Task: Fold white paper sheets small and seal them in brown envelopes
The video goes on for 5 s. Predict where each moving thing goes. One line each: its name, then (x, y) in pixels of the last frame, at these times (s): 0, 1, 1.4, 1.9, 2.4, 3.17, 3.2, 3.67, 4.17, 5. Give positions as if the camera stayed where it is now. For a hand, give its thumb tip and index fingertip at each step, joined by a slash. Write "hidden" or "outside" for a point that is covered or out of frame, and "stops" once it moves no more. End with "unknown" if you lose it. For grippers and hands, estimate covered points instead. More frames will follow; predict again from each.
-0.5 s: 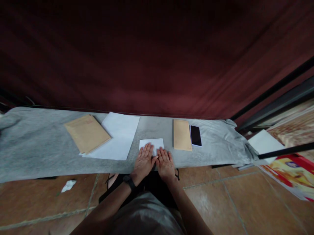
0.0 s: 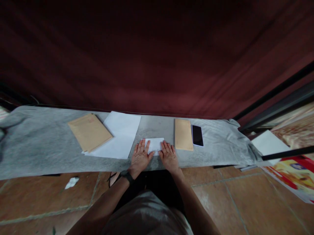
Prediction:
left hand: (153, 152)/(149, 142) (161, 151)/(162, 142) (154, 151)/(153, 140) (151, 162)/(151, 151) unknown
right hand: (160, 152)/(161, 143) (160, 162)/(159, 153) (160, 162)/(160, 152) (160, 162)/(160, 152) (157, 158)/(155, 150) (153, 157)/(152, 148) (154, 159)/(153, 149) (158, 159)/(159, 149) (161, 153)/(160, 145) (162, 140)/(163, 143)

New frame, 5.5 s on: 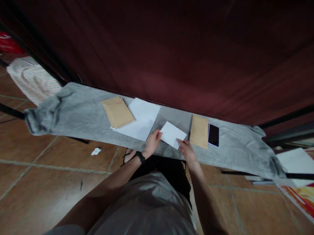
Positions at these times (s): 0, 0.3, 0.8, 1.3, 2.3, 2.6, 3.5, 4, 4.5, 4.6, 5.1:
folded white paper: (173, 135) (177, 137) (176, 137) (172, 137) (172, 137) (172, 137) (172, 138) (172, 140) (175, 134) (173, 135) (177, 141)
left hand: (162, 133)/(162, 135) (167, 139)/(167, 137) (164, 141)/(168, 135) (162, 140)/(161, 133) (181, 145)/(184, 139) (177, 143)/(181, 136) unknown
right hand: (178, 140)/(177, 139) (180, 142)/(180, 141) (182, 140)/(183, 144) (182, 142)/(183, 137) (171, 152)/(173, 143) (172, 153)/(175, 144) (171, 153)/(177, 144) (181, 148)/(177, 140) (180, 142)/(176, 141) (177, 143)/(174, 143) (185, 140)/(184, 140)

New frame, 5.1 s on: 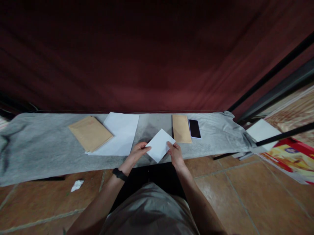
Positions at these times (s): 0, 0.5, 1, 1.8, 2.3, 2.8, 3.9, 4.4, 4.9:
folded white paper: (160, 146) (166, 136) (156, 143) (155, 142) (155, 143) (154, 143) (155, 142) (155, 142) (159, 134)
left hand: (152, 148)/(150, 149) (148, 137)/(148, 140) (151, 143)/(152, 138) (159, 156)/(158, 145) (157, 155)/(157, 146) (153, 158)/(150, 146) (153, 146)/(153, 138) (148, 140)/(147, 136) (151, 140)/(151, 139)
right hand: (168, 142)/(167, 142) (170, 139)/(167, 137) (155, 153)/(153, 144) (160, 149)/(160, 141) (155, 147)/(154, 141) (158, 148)/(160, 139) (157, 149)/(160, 139) (156, 148)/(160, 139) (162, 138)/(158, 137)

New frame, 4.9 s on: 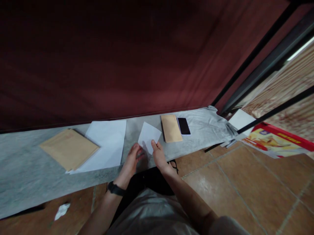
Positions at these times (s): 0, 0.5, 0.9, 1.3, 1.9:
folded white paper: (149, 138) (147, 147) stops
left hand: (141, 146)/(141, 144) (138, 152)/(132, 141) (137, 152)/(136, 143) (153, 154)/(151, 145) (149, 155)/(149, 145)
right hand: (152, 142)/(148, 141) (161, 147)/(160, 141) (150, 152)/(151, 143) (152, 153)/(151, 143) (153, 150)/(154, 141)

